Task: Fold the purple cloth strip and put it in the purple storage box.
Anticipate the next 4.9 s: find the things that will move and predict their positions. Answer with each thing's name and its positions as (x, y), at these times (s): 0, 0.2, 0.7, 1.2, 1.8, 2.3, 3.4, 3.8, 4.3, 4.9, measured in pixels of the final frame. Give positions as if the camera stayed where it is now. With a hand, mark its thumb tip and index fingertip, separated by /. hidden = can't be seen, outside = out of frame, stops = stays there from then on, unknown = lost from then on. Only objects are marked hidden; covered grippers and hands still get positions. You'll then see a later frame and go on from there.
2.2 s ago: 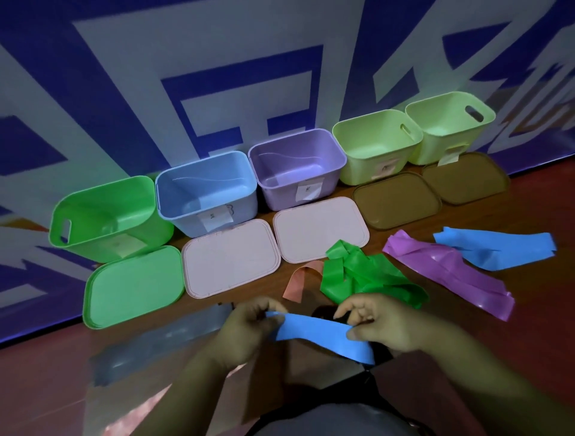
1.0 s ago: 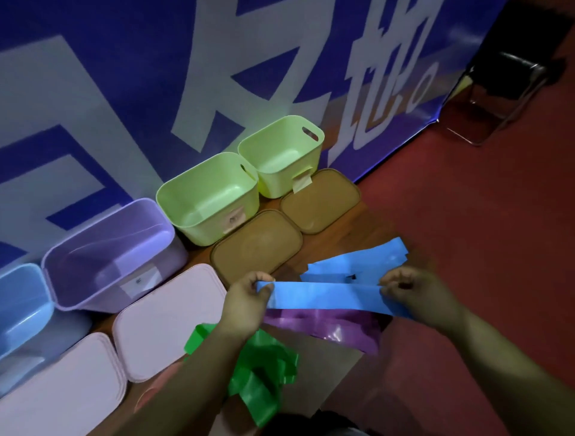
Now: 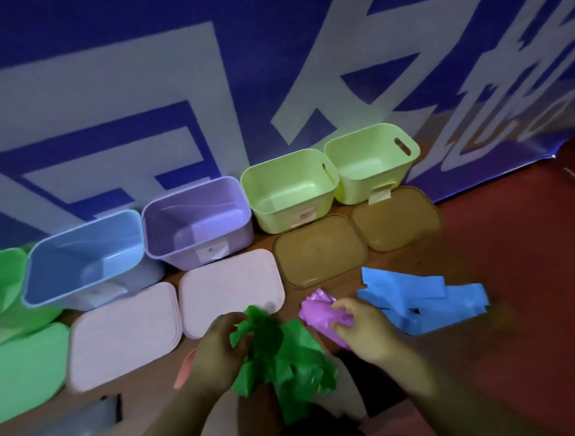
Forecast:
pink cloth strip: (185, 369) (185, 369) (194, 357) (170, 351) (114, 359) (43, 420) outside outside stops
left hand: (250, 336)/(248, 321) (212, 362)/(208, 345) (179, 377)/(173, 358) (136, 363)/(143, 357) (61, 343)/(56, 337) outside outside outside outside/(120, 419) (267, 366)/(266, 339)
right hand: (334, 327)/(331, 310) (286, 339)/(283, 322) (209, 356)/(208, 334) (197, 353)/(188, 344) (173, 358)/(154, 341) (142, 397)/(119, 391) outside outside (217, 405)/(214, 389) (339, 368)/(335, 359)

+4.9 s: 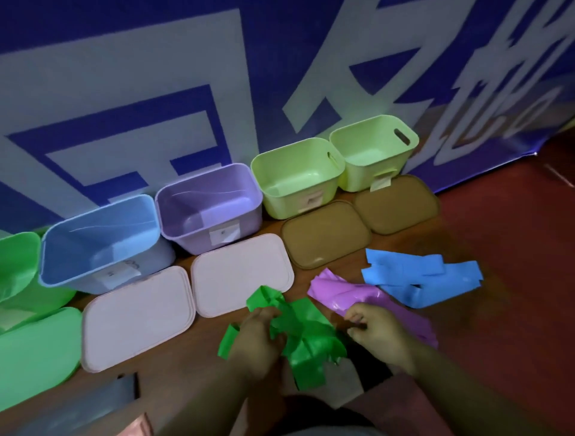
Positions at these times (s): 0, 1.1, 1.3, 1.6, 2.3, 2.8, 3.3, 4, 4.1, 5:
purple cloth strip: (364, 300) (335, 279) (338, 284) (346, 296) (245, 302) (152, 298) (110, 334) (190, 309) (206, 298) (268, 283)
purple cloth strip: hidden hidden hidden hidden hidden (315, 323) (315, 323) (315, 323) (315, 323) (345, 298)
left hand: (284, 336)/(281, 313) (324, 271)/(327, 264) (324, 264)/(325, 260) (323, 271)/(316, 262) (203, 274)/(205, 262) (101, 252)/(94, 242) (66, 289)/(53, 290) (169, 279)/(162, 275) (182, 273)/(177, 269) (261, 266)/(264, 263)
right hand: (351, 335)/(348, 328) (336, 279)/(331, 270) (340, 274)/(332, 263) (334, 276)/(329, 254) (246, 293)/(241, 272) (154, 267)/(140, 239) (100, 289)/(77, 273) (190, 270)/(187, 266) (204, 266)/(200, 261) (323, 278)/(316, 274)

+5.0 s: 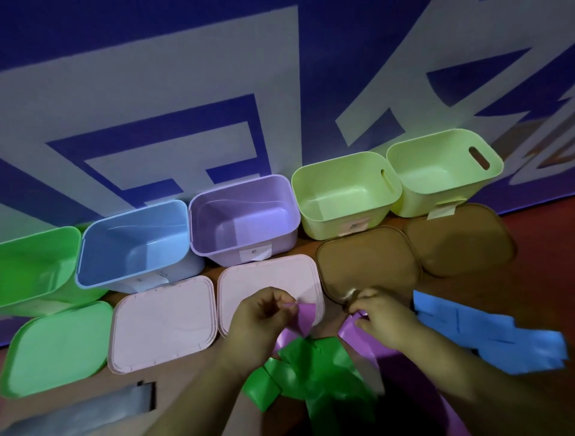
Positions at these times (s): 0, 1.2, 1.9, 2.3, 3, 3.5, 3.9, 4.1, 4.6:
purple cloth strip: (295, 328) (231, 390) outside outside outside outside (78, 433) (98, 413) (86, 373)
purple cloth strip: (382, 352) outside outside outside outside outside outside (101, 433) outside
left hand: (290, 309)/(293, 309) (220, 338)/(216, 342) (149, 365)/(136, 377) (119, 368)/(105, 371) (78, 381)/(70, 377) (48, 358)/(43, 354) (47, 339)/(38, 337) (52, 326)/(45, 324) (54, 320)/(56, 314)
right hand: (358, 321)/(350, 314) (349, 351)/(339, 348) (239, 410)/(229, 409) outside (107, 395)/(114, 376) (165, 415)/(176, 336) (185, 388)/(186, 339) (195, 375)/(190, 339) (170, 373)/(157, 340)

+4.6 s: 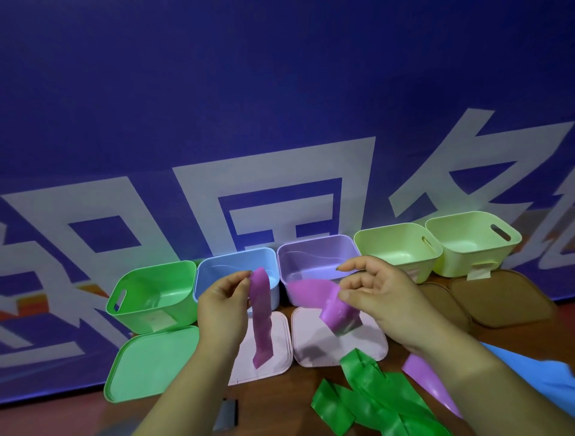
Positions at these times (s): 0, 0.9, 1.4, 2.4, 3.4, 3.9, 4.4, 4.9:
purple cloth strip: (261, 317) (314, 349) (295, 334) (275, 337) (307, 317) (314, 331) (311, 322) (312, 343)
purple cloth strip: (327, 301) (340, 322) (318, 304) (304, 286) (321, 310) (326, 330) (320, 321) (314, 343)
left hand: (248, 281)/(255, 274) (314, 298)/(308, 286) (278, 273)/(280, 268) (260, 286)/(269, 279) (295, 277)/(301, 272) (294, 281)/(303, 276) (291, 285)/(307, 278) (305, 300)/(308, 290)
right hand: (340, 294)/(338, 271) (322, 290)/(325, 269) (333, 324)/(325, 290) (331, 278)/(327, 268) (323, 286)/(324, 271) (320, 286)/(321, 274) (319, 285)/(321, 276) (323, 309)/(325, 287)

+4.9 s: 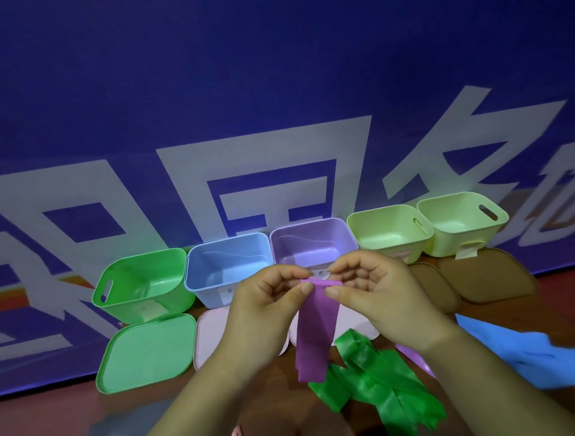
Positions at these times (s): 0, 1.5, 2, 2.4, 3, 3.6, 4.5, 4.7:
purple cloth strip: (316, 330) (371, 325) (374, 327) (373, 332) (345, 320) (340, 326) (346, 318) (346, 319)
purple cloth strip: (318, 330) (371, 325) (374, 327) (373, 332) (345, 320) (340, 327) (346, 318) (346, 319)
purple cloth strip: (416, 360) (435, 359) (479, 358) (462, 339) (410, 313) (370, 321) (366, 321) (363, 320)
purple cloth strip: hidden hidden hidden (486, 363) (436, 346) (398, 345) stops
left hand: (306, 286)/(310, 276) (367, 313)/(375, 309) (370, 309)/(378, 306) (365, 310)/(370, 301) (340, 296)/(343, 280) (348, 286)/(341, 276) (340, 278)/(337, 269) (338, 277)/(334, 271)
right hand: (326, 296)/(329, 273) (407, 332)/(401, 329) (429, 327)/(430, 323) (441, 309)/(441, 301) (400, 267)/(400, 258) (361, 269)/(364, 263) (364, 277)/(355, 269) (362, 284)/(361, 272)

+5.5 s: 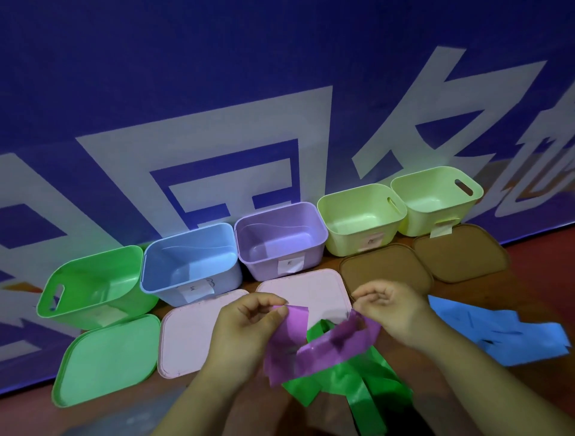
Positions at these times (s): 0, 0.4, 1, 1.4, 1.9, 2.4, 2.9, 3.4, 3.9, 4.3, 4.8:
purple cloth strip: (285, 342) (292, 329) (290, 317) (278, 331) (230, 356) (211, 409) (219, 372) (201, 392) (193, 360) (177, 329) (163, 324)
purple cloth strip: (285, 342) (292, 329) (290, 317) (278, 331) (230, 356) (211, 409) (219, 372) (201, 392) (193, 360) (177, 329) (163, 324)
purple cloth strip: (289, 351) (296, 335) (295, 323) (283, 334) (235, 356) (223, 405) (222, 372) (203, 392) (194, 360) (178, 329) (163, 324)
purple cloth strip: (340, 345) (344, 332) (342, 331) (350, 320) (295, 313) (244, 395) (234, 371) (205, 392) (195, 360) (179, 329) (163, 324)
left hand: (281, 312)/(284, 308) (283, 313)/(289, 309) (282, 302)/(287, 298) (267, 304)/(271, 298) (237, 324)/(235, 306) (217, 335)/(214, 316) (215, 329)/(210, 308) (205, 318)/(194, 295) (183, 308)/(172, 270) (237, 321)/(120, 228) (233, 302)/(96, 230)
right hand: (357, 310)/(354, 302) (367, 313)/(363, 303) (356, 309)/(352, 308) (347, 289)/(341, 284) (300, 266)/(297, 261) (246, 296)/(238, 297) (240, 302)/(233, 301) (222, 323)/(219, 294) (206, 296)/(190, 283) (173, 242)/(169, 232) (160, 238)/(154, 231)

